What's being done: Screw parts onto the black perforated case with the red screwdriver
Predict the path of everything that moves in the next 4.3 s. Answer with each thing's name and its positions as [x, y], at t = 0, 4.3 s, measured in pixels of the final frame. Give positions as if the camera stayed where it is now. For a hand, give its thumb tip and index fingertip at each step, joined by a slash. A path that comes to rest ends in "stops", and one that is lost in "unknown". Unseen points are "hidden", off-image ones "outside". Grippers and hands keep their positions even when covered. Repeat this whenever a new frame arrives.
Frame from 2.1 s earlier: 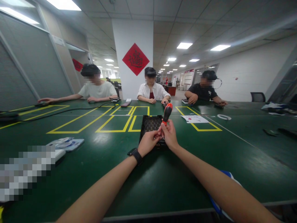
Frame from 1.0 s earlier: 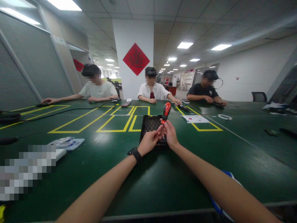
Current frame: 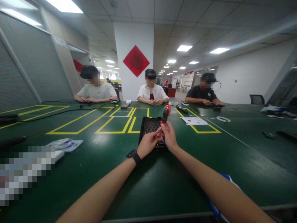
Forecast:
red and black screwdriver: [165, 117] [137, 128]
black perforated case: [153, 131] [225, 143]
left hand: [161, 138]/[161, 138] [138, 136]/[136, 140]
right hand: [164, 125]/[162, 123] [237, 156]/[241, 160]

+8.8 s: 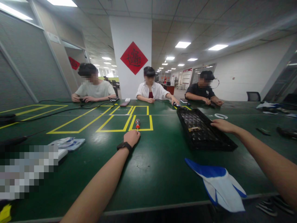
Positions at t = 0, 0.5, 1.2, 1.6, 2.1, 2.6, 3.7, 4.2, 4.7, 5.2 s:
red and black screwdriver: [138, 126] [137, 126] [167, 117] [170, 128] [170, 129] stops
black perforated case: [202, 129] [155, 135] stops
small metal plate: [193, 129] [151, 136] [151, 136] [151, 135] [153, 137] [153, 137] [151, 144] stops
left hand: [140, 132]/[137, 136] [138, 130]/[136, 136] [157, 132]/[154, 137] [150, 138]/[149, 132] [148, 138]/[150, 133] [149, 137]/[152, 133] [143, 130]/[145, 123] [143, 132]/[146, 128] [142, 131]/[145, 131] [143, 131]/[145, 131]
right hand: [212, 122]/[212, 127] [166, 128]/[167, 131] [165, 116]/[161, 119] [171, 130]/[173, 131] [165, 126]/[166, 127] [157, 137]/[155, 134] [157, 145]/[153, 143] [155, 146]/[153, 145] stops

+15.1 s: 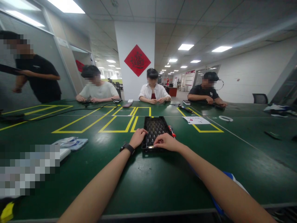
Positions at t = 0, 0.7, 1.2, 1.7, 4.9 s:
right hand: [155, 147]/[154, 146] [155, 147]/[154, 146] [155, 147]/[154, 145] [155, 148]/[154, 144] [146, 143]/[146, 145]

